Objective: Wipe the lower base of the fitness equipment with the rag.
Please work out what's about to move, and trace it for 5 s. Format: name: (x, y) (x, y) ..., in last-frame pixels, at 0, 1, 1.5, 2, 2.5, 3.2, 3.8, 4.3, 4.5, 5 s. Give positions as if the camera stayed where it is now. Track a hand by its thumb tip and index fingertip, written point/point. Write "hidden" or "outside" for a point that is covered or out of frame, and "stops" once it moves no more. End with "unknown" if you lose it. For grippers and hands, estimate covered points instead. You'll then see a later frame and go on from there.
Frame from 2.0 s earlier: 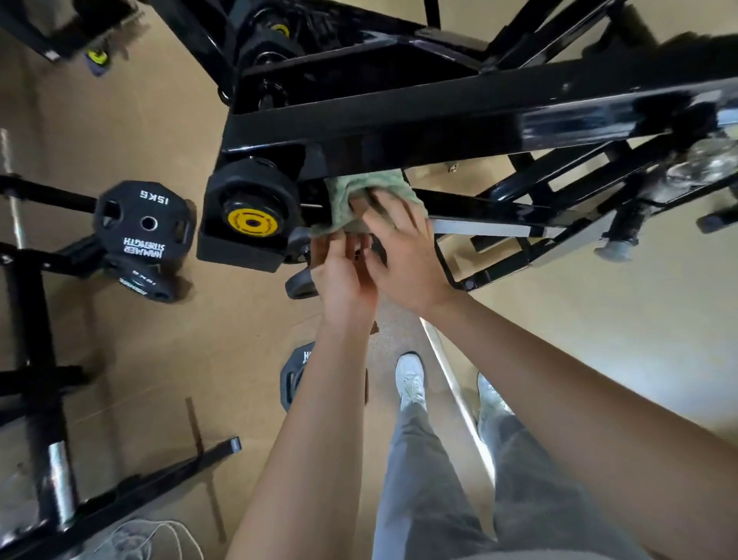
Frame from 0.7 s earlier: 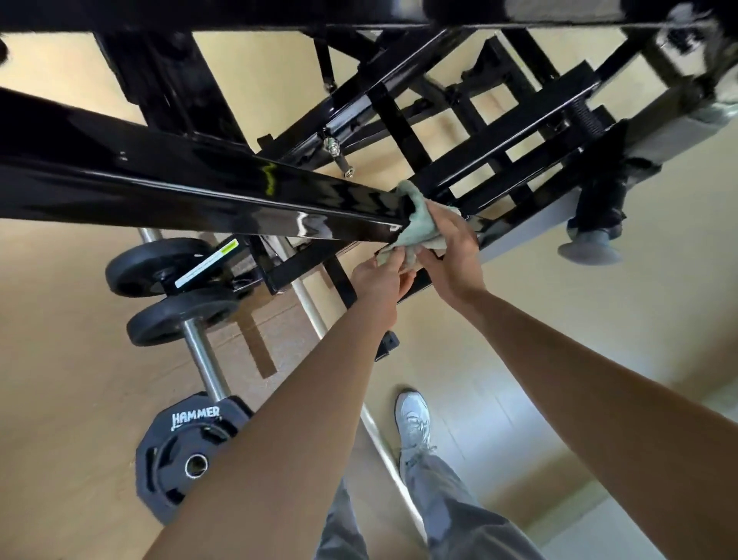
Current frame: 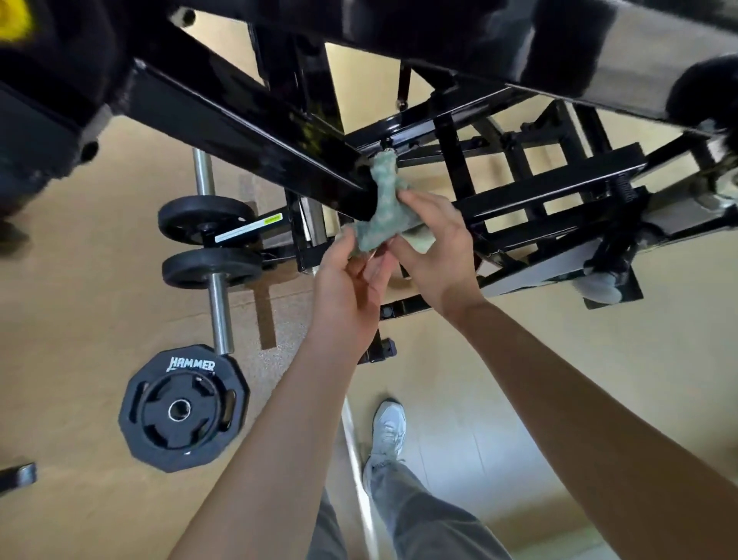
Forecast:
green cleaning rag: (387, 210) (315, 245) (237, 187) (373, 241) (438, 266) (398, 259) (307, 245) (364, 231) (401, 221) (445, 212)
left hand: (360, 232)/(373, 231) (303, 254)/(288, 248) (232, 200)/(229, 169) (358, 237)/(371, 222) (429, 255)/(436, 251) (385, 263)/(393, 252) (317, 260)/(316, 249) (375, 261)/(382, 242) (404, 246)/(416, 227) (435, 221)/(448, 210)
right hand: (390, 239)/(399, 195) (390, 227)/(397, 180) (402, 236)/(395, 180) (422, 247)/(418, 203) (455, 264)/(445, 217) (441, 282)/(448, 222) (422, 248)/(450, 215) (425, 239)/(457, 222) (427, 239)/(436, 233) (427, 238)/(457, 225)

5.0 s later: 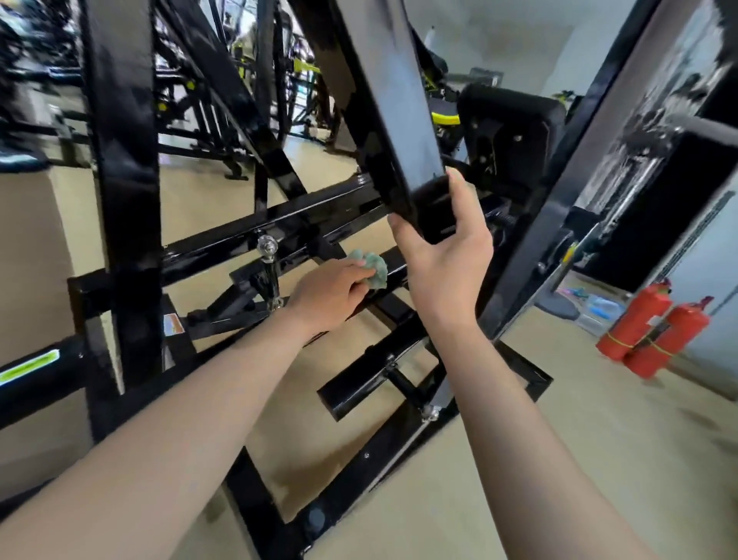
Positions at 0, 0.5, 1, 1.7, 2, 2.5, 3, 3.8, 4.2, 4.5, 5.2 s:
green cleaning rag: (370, 268) (348, 282) (259, 324) (224, 344) (289, 327) (374, 302) (362, 310) (347, 317) (320, 363) (330, 338) (316, 349)
left hand: (362, 281)/(372, 270) (340, 300)/(349, 285) (252, 351)/(262, 333) (230, 364)/(229, 357) (286, 358)/(305, 334) (262, 353)/(266, 316) (258, 351)/(262, 316) (260, 350)/(264, 320) (262, 350)/(266, 320) (261, 350)/(264, 318) (261, 350)/(263, 315)
right hand: (395, 215)/(436, 169) (406, 229)/(451, 178) (411, 260)/(459, 208) (253, 363)/(273, 325) (289, 347)/(286, 328) (367, 315)/(376, 299) (347, 314)/(366, 296) (350, 313)/(364, 298) (335, 347)/(341, 345) (361, 322)/(354, 310) (337, 335)/(330, 328)

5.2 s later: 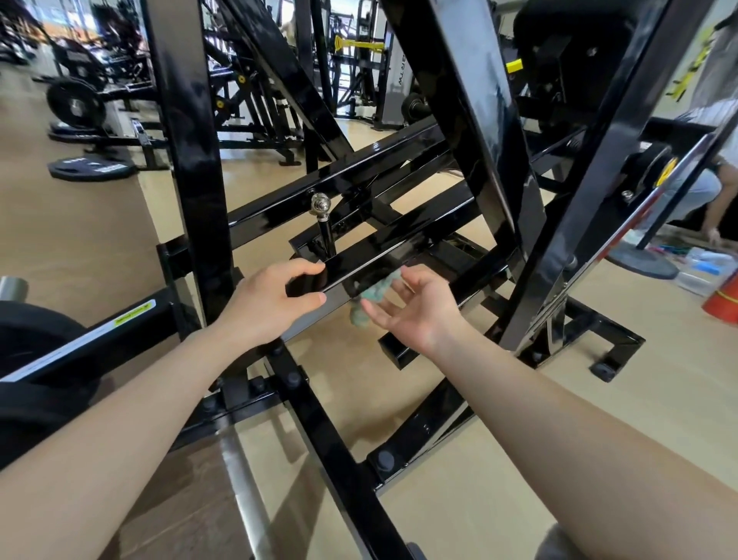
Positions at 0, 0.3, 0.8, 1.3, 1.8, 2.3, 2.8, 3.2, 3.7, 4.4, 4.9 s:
green cleaning rag: (375, 293) (326, 331) (219, 409) (248, 307) (188, 252) (212, 270) (184, 155) outside outside (205, 211) (213, 266)
left hand: (321, 292)/(321, 261) (307, 303)/(317, 269) (237, 333)/(247, 314) (236, 290)/(250, 278) (201, 265)/(178, 266) (211, 270)/(209, 268) (162, 155)/(169, 129) outside outside (196, 221)/(183, 209) (204, 274)/(189, 272)
right hand: (394, 277)/(387, 272) (345, 317)/(343, 306) (245, 384)/(239, 369) (263, 287)/(256, 268) (261, 303)/(263, 290) (256, 304)/(263, 292) (209, 148)/(212, 144) outside (222, 6)/outside (243, 211)/(242, 203) (245, 255)/(242, 249)

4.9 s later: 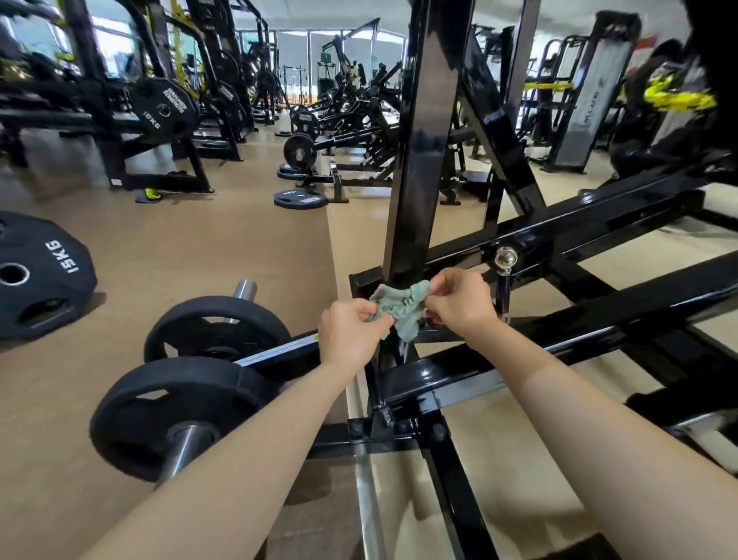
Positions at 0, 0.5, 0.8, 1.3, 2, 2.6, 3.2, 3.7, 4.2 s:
green cleaning rag: (400, 306) (404, 247) (389, 284) (334, 325) (337, 324) (317, 327) (375, 374) (377, 354) (362, 307)
left hand: (392, 312)/(379, 307) (399, 255)/(386, 234) (379, 292)/(375, 282) (339, 335)/(328, 320) (337, 332)/(330, 319) (317, 331)/(306, 322) (371, 380)/(366, 383) (378, 352)/(373, 350) (359, 311)/(358, 297)
right hand: (429, 300)/(429, 296) (417, 273)/(435, 231) (401, 311)/(395, 270) (353, 396)/(357, 351) (351, 404)/(352, 356) (370, 411)/(374, 351) (408, 403)/(419, 358) (407, 404)/(419, 363) (382, 396)/(402, 364)

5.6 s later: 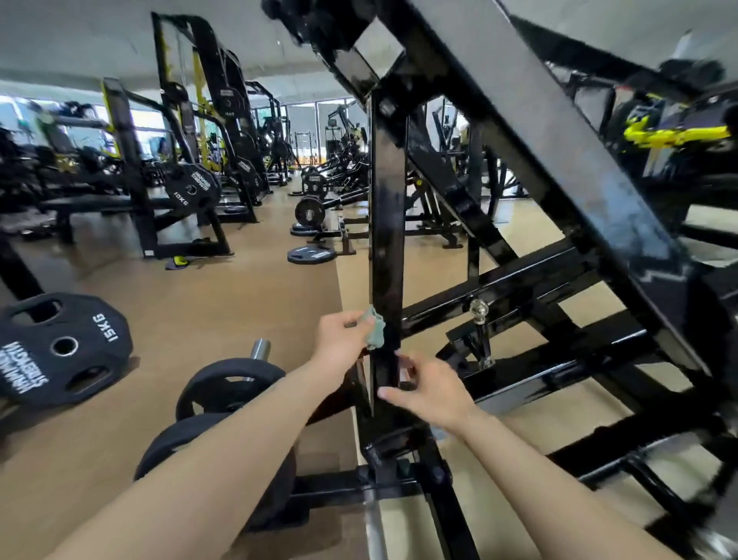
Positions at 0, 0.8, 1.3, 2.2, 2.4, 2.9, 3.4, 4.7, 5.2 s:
green cleaning rag: (371, 327) (383, 329) (379, 238) (352, 180) (351, 141) (383, 19) outside outside outside
left hand: (372, 320)/(373, 316) (392, 341)/(385, 333) (386, 241)/(376, 227) (354, 188)/(345, 175) (349, 142)/(336, 128) (389, 17)/(382, 20) outside outside outside
right hand: (378, 389)/(395, 353) (395, 338)/(400, 332) (396, 239)/(402, 235) (364, 195)/(371, 191) (365, 163)/(371, 164) (421, 14)/(420, 34) outside outside outside

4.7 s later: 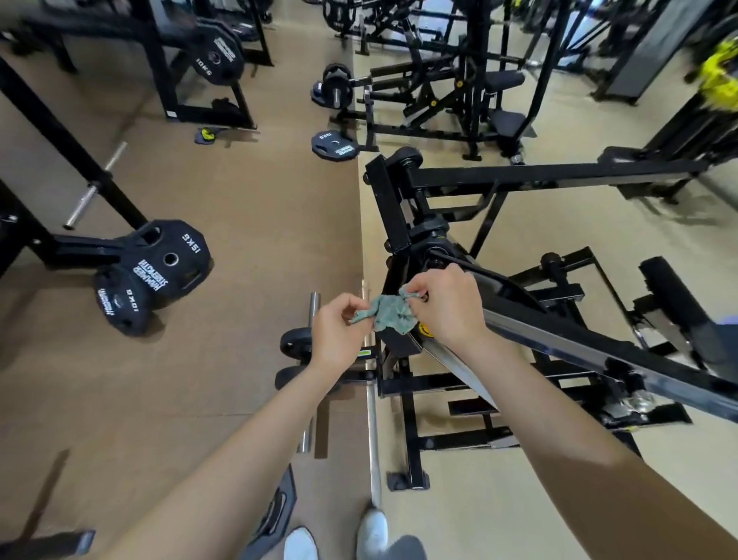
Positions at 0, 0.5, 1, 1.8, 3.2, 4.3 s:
green cleaning rag: (390, 312) (395, 273) (391, 273) (392, 269) (374, 168) (377, 212)
left hand: (374, 321)/(371, 315) (383, 281)/(378, 280) (379, 286)/(381, 277) (391, 269)/(391, 266) (373, 159)/(380, 158) (394, 186)/(393, 190)
right hand: (410, 294)/(404, 285) (412, 253)/(404, 250) (407, 263)/(401, 260) (404, 279)/(397, 278) (367, 164)/(384, 172) (366, 232)/(363, 236)

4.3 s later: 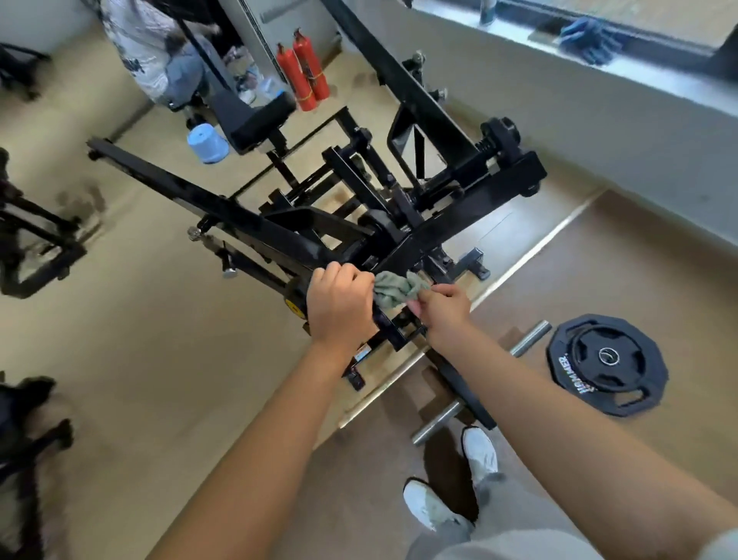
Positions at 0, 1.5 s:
left hand: (363, 278)/(363, 281) (389, 276)/(380, 274)
right hand: (420, 298)/(432, 290) (401, 288)/(399, 284)

